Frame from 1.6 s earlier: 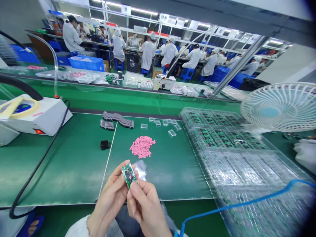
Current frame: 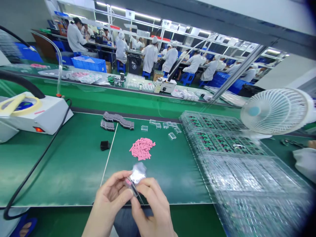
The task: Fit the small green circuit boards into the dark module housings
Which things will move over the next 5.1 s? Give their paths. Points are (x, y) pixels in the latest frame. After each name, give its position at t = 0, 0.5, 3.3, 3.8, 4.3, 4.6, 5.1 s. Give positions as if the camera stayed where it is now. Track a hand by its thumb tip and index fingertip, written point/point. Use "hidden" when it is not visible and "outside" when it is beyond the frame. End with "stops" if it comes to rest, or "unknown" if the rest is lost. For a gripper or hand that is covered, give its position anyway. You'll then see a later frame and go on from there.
small green circuit board: (136, 191) (136, 193) (159, 105) stops
module housing with white backing: (134, 189) (136, 191) (159, 105) stops
dark glass display panel: hidden hidden hidden (106, 145) (118, 154) (135, 170) (136, 174)
left hand: (133, 186)/(129, 174) (135, 193)/(132, 188) (150, 123)/(150, 122) (110, 143)/(109, 142) (117, 150)/(118, 151) (134, 170)/(136, 168) (135, 177)/(137, 168)
right hand: (136, 195)/(131, 193) (140, 197)/(138, 196) (166, 175)/(160, 174) (160, 175)/(157, 173) (154, 173)/(154, 172) (141, 172)/(139, 179) (141, 177)/(136, 181)

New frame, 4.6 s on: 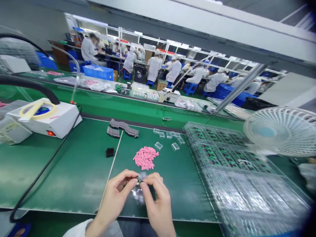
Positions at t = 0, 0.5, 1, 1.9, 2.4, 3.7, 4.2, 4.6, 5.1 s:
dark glass display panel: (139, 180) (140, 184) (139, 184) (139, 186) (138, 186) (140, 188) (131, 182) (142, 194) (147, 201)
left hand: (138, 180)/(140, 178) (138, 187)/(141, 177) (138, 187)/(141, 178) (137, 189)/(141, 180) (137, 188)/(141, 179) (139, 194)/(142, 183) (132, 187)/(130, 177) (140, 195)/(134, 179) (141, 195)/(139, 195)
right hand: (144, 182)/(142, 189) (145, 187)/(140, 192) (145, 188)/(139, 193) (144, 188)/(139, 195) (143, 188)/(139, 196) (145, 190)/(143, 198) (154, 181)/(150, 185) (142, 200)/(141, 187) (144, 208)/(144, 193)

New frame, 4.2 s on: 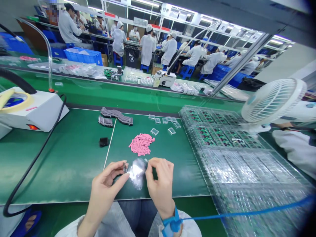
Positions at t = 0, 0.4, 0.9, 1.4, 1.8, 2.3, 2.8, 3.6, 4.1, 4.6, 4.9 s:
dark glass display panel: (126, 169) (139, 179) (143, 185) (144, 189) (144, 190) (143, 195) (147, 178) (154, 163) stops
clear plastic housing: (59, 84) (59, 84) (59, 84) (59, 84) (59, 84) (59, 84) (59, 84) (59, 84) (118, 89) (135, 100) (143, 142)
left hand: (128, 173)/(125, 164) (136, 181)/(130, 166) (137, 181)/(136, 180) (140, 182)/(138, 185) (140, 183)/(137, 184) (139, 185)/(135, 189) (136, 170)/(136, 176) (120, 113)/(119, 114) (119, 92)/(117, 91) (131, 106)/(130, 104) (132, 145)/(133, 140)
right hand: (150, 166)/(146, 170) (139, 185)/(136, 173) (140, 193)/(139, 178) (139, 198)/(140, 180) (140, 200)/(140, 182) (139, 208)/(136, 188) (145, 182)/(146, 173) (152, 166)/(153, 160) unknown

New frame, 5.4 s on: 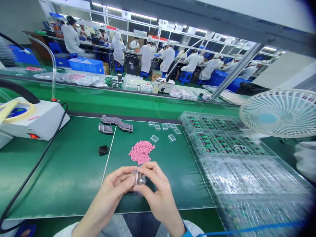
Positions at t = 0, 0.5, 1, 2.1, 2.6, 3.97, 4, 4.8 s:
dark glass display panel: (141, 178) (129, 171) (127, 171) (126, 170) (126, 170) (125, 171) (125, 171) (122, 166)
clear plastic housing: (136, 177) (121, 164) (106, 165) (92, 169) (85, 170) (75, 172) (75, 172) (79, 170)
pink rubber strip: hidden hidden (148, 151) (130, 151) (127, 162) (125, 165) (125, 165) (122, 160)
row of white, black-edged backlight plates: (125, 126) (125, 126) (125, 126) (125, 126) (126, 128) (122, 135) stops
left hand: (135, 176)/(138, 168) (126, 167)/(130, 163) (125, 168)/(129, 163) (124, 167)/(130, 162) (124, 167)/(129, 163) (123, 167)/(128, 163) (123, 167)/(128, 163) (120, 164)/(124, 158)
right hand: (135, 183)/(134, 171) (154, 154)/(151, 156) (151, 150)/(150, 154) (132, 149)/(131, 148) (127, 134)/(127, 123) (122, 143)/(124, 128) (123, 143)/(124, 127) (134, 138)/(135, 131)

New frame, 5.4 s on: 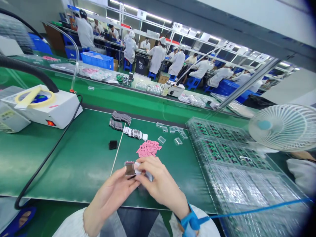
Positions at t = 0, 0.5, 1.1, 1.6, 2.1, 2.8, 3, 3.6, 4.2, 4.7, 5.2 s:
dark glass display panel: (130, 169) (132, 174) (125, 171) (136, 180) (137, 182) hidden hidden hidden hidden hidden hidden
clear plastic housing: (130, 169) (132, 173) (125, 171) (136, 180) (138, 182) (136, 174) (132, 154) (102, 116) (103, 117) (105, 119) (107, 120)
pink rubber strip: (130, 163) (131, 167) (124, 165) (136, 172) hidden hidden hidden hidden hidden hidden hidden
white backlight plate: (138, 167) (139, 172) (133, 171) (149, 180) (139, 180) (136, 173) (132, 153) (102, 116) (103, 116) (105, 119) (106, 119)
clear plastic housing: (91, 88) (91, 88) (91, 88) (91, 88) (91, 88) (91, 88) (91, 88) (129, 94) (139, 109) (156, 121) (145, 120)
left hand: (130, 165)/(136, 163) (131, 172)/(136, 167) (124, 169)/(128, 165) (134, 175)/(144, 175) (138, 178)/(142, 173) (135, 171)/(138, 165) (130, 150)/(134, 145) (101, 116)/(102, 113) (101, 116)/(102, 113) (103, 119)/(104, 116) (105, 120)/(105, 116)
right hand: (138, 174)/(137, 174) (140, 176)/(137, 178) (151, 180)/(145, 183) (148, 190)/(147, 172) (146, 191)/(135, 187) (140, 184)/(134, 183) (138, 159)/(134, 158) (130, 100)/(131, 97) (142, 114)/(143, 114) (157, 125)/(157, 122) (157, 126)/(146, 124)

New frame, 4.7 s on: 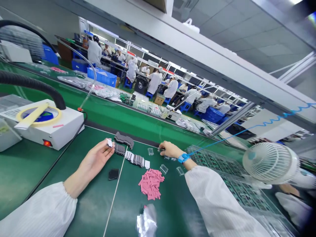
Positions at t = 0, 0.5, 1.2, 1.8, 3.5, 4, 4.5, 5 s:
clear plastic housing: (161, 149) (151, 148) (180, 157) (178, 158) hidden (189, 170) (187, 170) hidden
right hand: (159, 150)/(158, 147) (159, 152)/(147, 149) (175, 155)/(174, 152) (173, 158)/(173, 153) unknown

